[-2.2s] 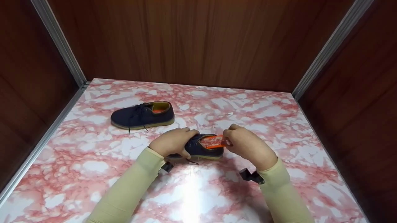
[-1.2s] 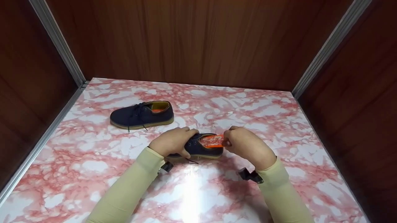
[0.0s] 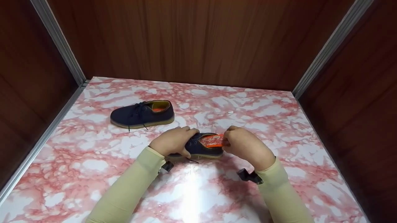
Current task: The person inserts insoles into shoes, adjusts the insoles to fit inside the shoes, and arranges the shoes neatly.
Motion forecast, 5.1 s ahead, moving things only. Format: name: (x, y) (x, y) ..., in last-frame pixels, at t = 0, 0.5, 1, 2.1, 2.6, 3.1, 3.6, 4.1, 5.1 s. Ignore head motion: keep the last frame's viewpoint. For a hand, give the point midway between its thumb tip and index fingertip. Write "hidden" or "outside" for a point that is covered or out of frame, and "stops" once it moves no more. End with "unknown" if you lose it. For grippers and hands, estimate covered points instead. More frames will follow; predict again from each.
right hand: (230, 143) (230, 142) (228, 142) (229, 141) (225, 142) (226, 142) (224, 142) (218, 142) (224, 142)

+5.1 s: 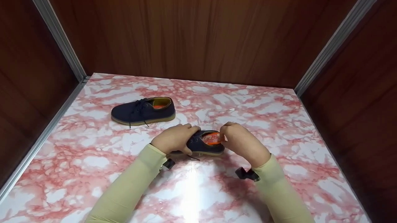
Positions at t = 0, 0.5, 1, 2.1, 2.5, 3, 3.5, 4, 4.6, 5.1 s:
right hand: (225, 139) (224, 138) (221, 139) (207, 144) (204, 145) (201, 143) (203, 144) (205, 145) (206, 149) (204, 145)

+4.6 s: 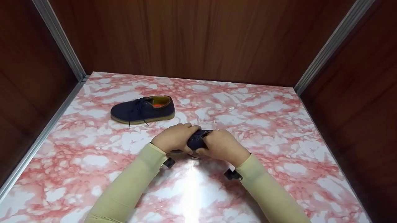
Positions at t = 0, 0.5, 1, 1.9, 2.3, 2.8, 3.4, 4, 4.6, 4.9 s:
right hand: (206, 147) (204, 144) (206, 146) (208, 145) (205, 145) (210, 145) (211, 146) (208, 148) (203, 136) (204, 137)

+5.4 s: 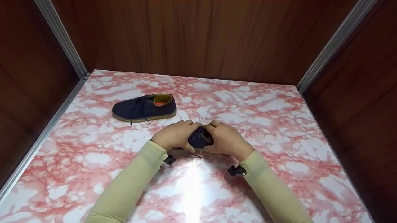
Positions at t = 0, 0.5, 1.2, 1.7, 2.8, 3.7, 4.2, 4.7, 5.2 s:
navy lace-up shoe: (197, 139) (199, 135) (213, 128) (217, 128) (224, 129) stops
left hand: (202, 137) (201, 132) (195, 130) (194, 131) (193, 131) (185, 116) (185, 116) (182, 109) (178, 107)
right hand: (206, 136) (212, 135) (223, 127) (219, 122) (221, 124) (224, 120) (247, 128) (243, 128) (241, 127)

